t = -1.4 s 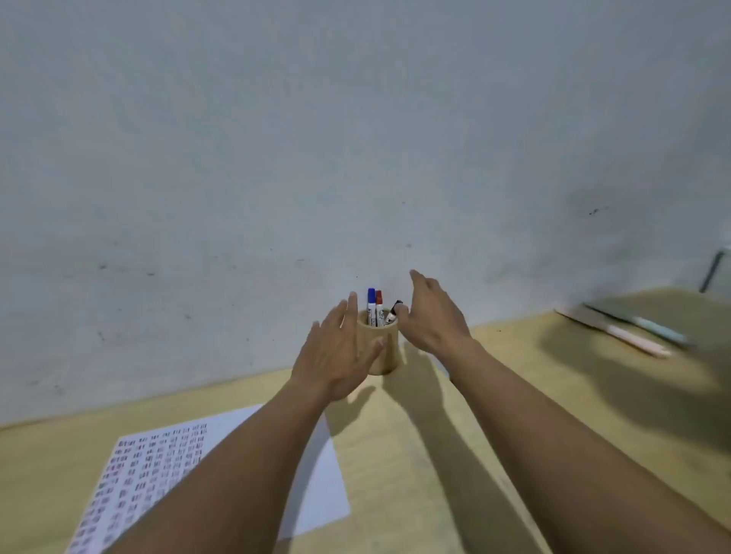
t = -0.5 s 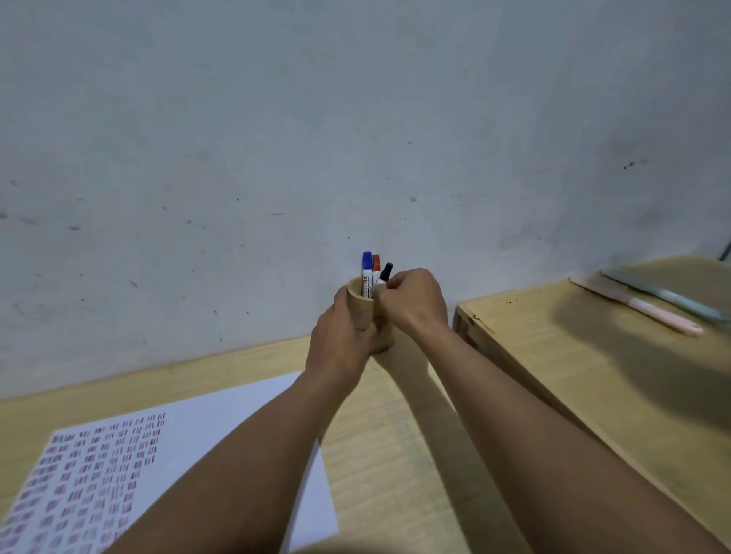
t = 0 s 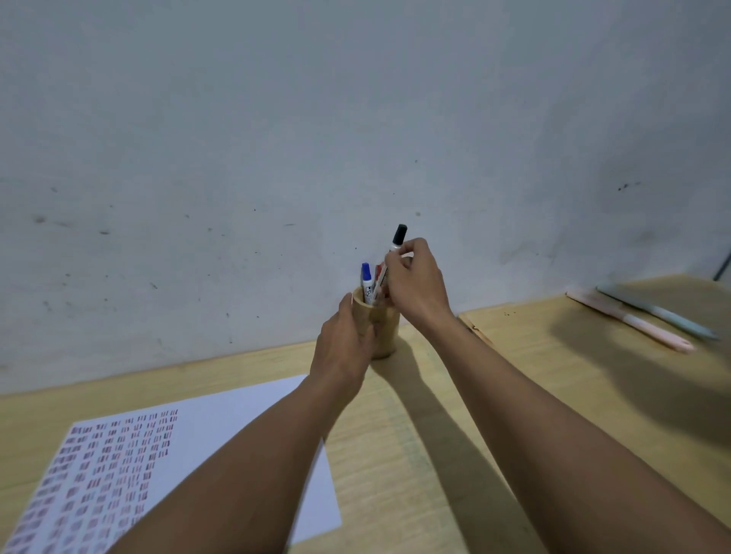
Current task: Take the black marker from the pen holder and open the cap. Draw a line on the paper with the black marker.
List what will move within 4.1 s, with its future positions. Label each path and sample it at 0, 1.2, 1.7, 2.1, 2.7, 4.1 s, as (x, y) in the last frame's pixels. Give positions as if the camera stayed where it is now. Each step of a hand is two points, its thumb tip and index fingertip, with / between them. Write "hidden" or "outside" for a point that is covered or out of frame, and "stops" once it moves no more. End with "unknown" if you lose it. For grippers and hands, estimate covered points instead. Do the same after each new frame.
black marker: (387, 265) (274, 293) (199, 348) (184, 371) (198, 389) (204, 408)
black marker cap: (400, 234) (208, 294) (74, 378) (49, 411) (17, 456) (17, 456)
left hand: (370, 322)/(362, 297) (199, 292)/(213, 294) (83, 384)/(74, 377) (6, 467)/(23, 460) outside/(9, 470) outside
right hand: (395, 251)/(394, 252) (236, 279)/(229, 296) (161, 347)/(157, 357) (151, 376)/(145, 386) (167, 401)/(169, 409) (168, 427)/(179, 445)

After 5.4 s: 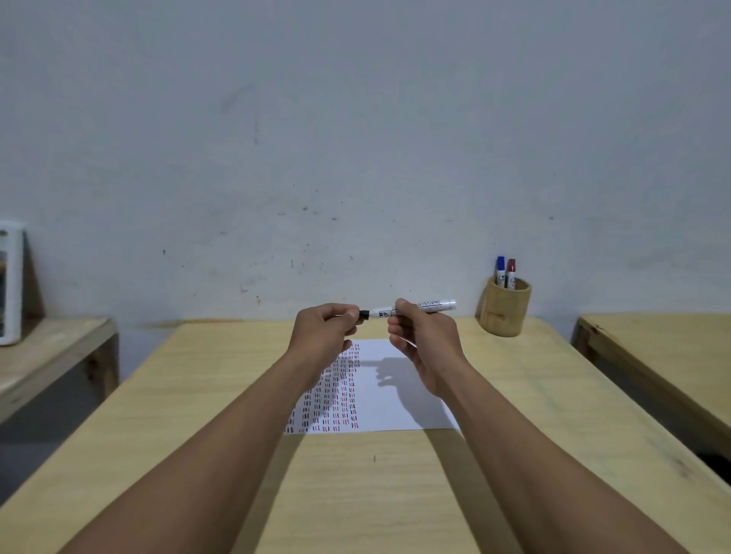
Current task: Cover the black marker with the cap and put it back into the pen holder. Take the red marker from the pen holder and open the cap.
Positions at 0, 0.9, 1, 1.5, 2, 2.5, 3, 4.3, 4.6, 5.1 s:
black marker: (408, 310) (438, 292) (453, 286) (519, 263) (513, 269) (497, 278) stops
black marker cap: (362, 314) (413, 283) (428, 273) (520, 227) (515, 251) (497, 265) stops
red marker: (511, 279) (511, 279) (511, 279) (510, 278) (510, 278) (510, 277) (524, 260) (433, 283) (410, 293) (389, 312)
red marker cap: (511, 265) (511, 265) (511, 265) (510, 265) (510, 265) (510, 265) (529, 237) (392, 277) (361, 289) (318, 320)
left hand: (354, 311)/(359, 309) (407, 276)/(413, 278) (422, 265)/(428, 267) (477, 272)/(475, 270) (521, 308)/(494, 291) (515, 314)/(501, 292) (510, 305)/(484, 284) (382, 272)/(390, 275) (351, 281)/(359, 289) (279, 340)/(285, 345)
right hand: (396, 303)/(391, 313) (446, 290)/(440, 286) (451, 293)/(445, 286) (518, 255)/(517, 268) (508, 275)/(513, 283) (508, 283)/(511, 281) (522, 251)/(528, 248) (409, 270)/(402, 287) (382, 284)/(381, 293) (362, 309)/(361, 319)

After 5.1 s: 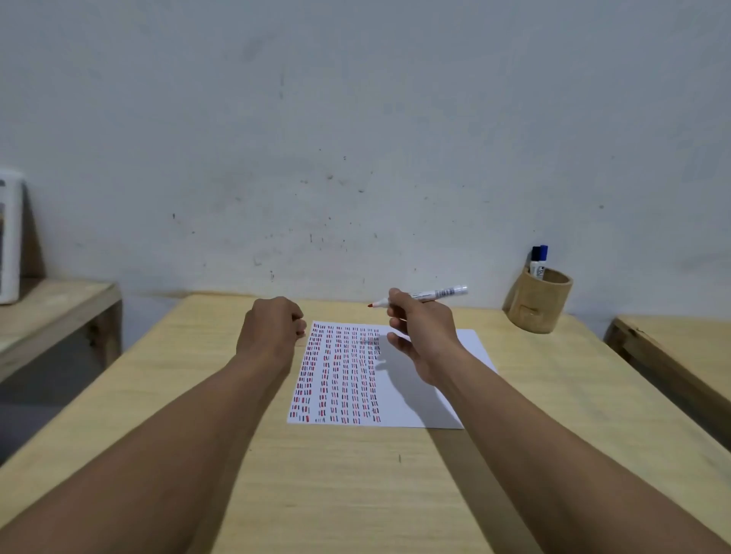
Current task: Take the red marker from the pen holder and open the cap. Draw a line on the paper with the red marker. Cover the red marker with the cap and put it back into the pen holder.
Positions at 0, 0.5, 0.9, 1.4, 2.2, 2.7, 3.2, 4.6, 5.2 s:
red marker: (420, 297) (422, 305) (413, 324) (411, 327) (429, 310) (424, 303) (464, 278) (564, 262) (552, 266)
red marker cap: (339, 301) (296, 326) (296, 326) (296, 326) (329, 313) (352, 304) (408, 278) (571, 225) (556, 249)
left hand: (294, 320)/(300, 325) (291, 329)/(287, 319) (290, 351)/(290, 330) (291, 353)/(291, 330) (291, 327)/(301, 320) (347, 297)/(351, 295) (403, 274)/(408, 276) (517, 268)/(511, 263) (553, 311)/(537, 290)
right hand: (390, 292)/(388, 303) (395, 315)/(393, 325) (389, 335)/(394, 348) (387, 337)/(394, 353) (406, 309)/(401, 320) (400, 296)/(397, 304) (437, 272)/(434, 280) (566, 247)/(559, 258) (552, 264)/(549, 267)

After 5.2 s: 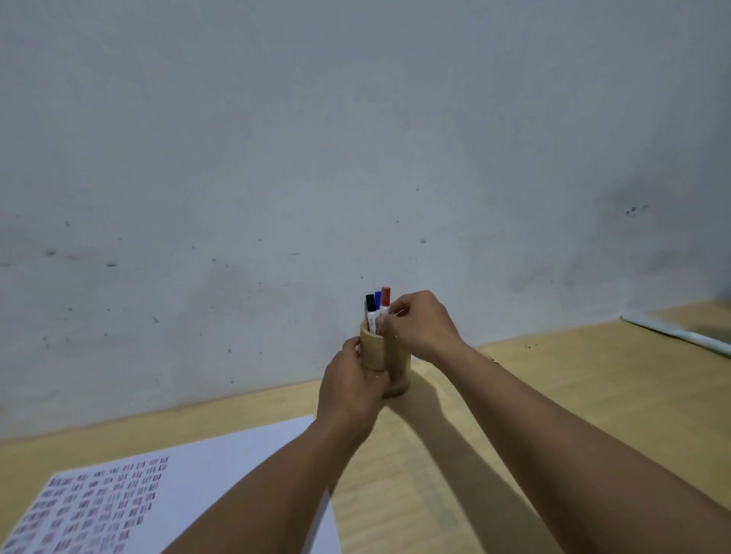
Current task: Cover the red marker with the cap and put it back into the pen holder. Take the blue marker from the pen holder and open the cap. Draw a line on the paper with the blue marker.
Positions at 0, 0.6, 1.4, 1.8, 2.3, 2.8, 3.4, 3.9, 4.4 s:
red marker: (384, 316) (369, 322) stops
red marker cap: (385, 296) (367, 307) stops
blue marker: (378, 312) (381, 319) (397, 293) (350, 290) (244, 336) (208, 382) (174, 421) (203, 431) (200, 445)
blue marker cap: (377, 298) (379, 300) (399, 260) (326, 266) (201, 333) (130, 384) outside outside outside
left hand: (391, 372)/(375, 347) (391, 370)/(368, 342) (390, 367)/(364, 345) (303, 307)/(304, 294) (199, 328)/(210, 331) (116, 371)/(130, 394) outside/(3, 478) outside outside
right hand: (384, 314)/(383, 318) (387, 323)/(389, 323) (394, 284)/(403, 287) (349, 295)/(351, 289) (249, 338)/(264, 350) (149, 377)/(137, 397) (120, 438)/(116, 454) (152, 463)/(165, 476) (156, 479)/(178, 494)

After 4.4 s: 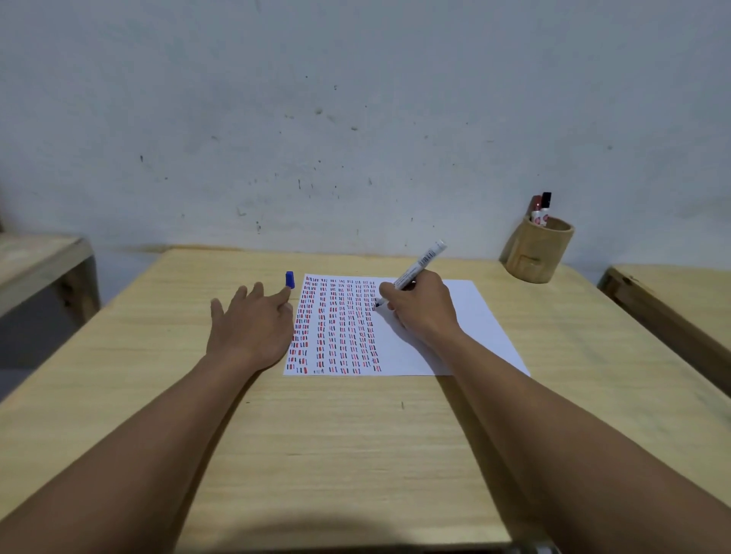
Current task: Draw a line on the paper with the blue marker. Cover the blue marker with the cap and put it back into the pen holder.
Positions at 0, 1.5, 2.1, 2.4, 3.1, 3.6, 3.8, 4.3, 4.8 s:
blue marker: (411, 274) (424, 261) (467, 237) (477, 234) (483, 231) (498, 222) (527, 213) (592, 180) (545, 221)
blue marker cap: (290, 279) (291, 280) (395, 241) (416, 239) (443, 228) (496, 200) (524, 184) (613, 146) (546, 206)
left hand: (281, 301)/(283, 283) (281, 272)/(287, 273) (382, 237)/(389, 234) (405, 231)/(408, 233) (430, 223)/(434, 229) (489, 178)/(500, 189) (506, 174)/(515, 184) (555, 249)/(512, 221) (533, 258)/(532, 241)
right hand: (387, 286)/(395, 301) (404, 265)/(394, 278) (436, 230)/(432, 241) (450, 225)/(443, 236) (463, 219)/(515, 217) (492, 223)/(480, 225) (526, 213)/(518, 231) (606, 165)/(598, 163) (551, 216)/(549, 231)

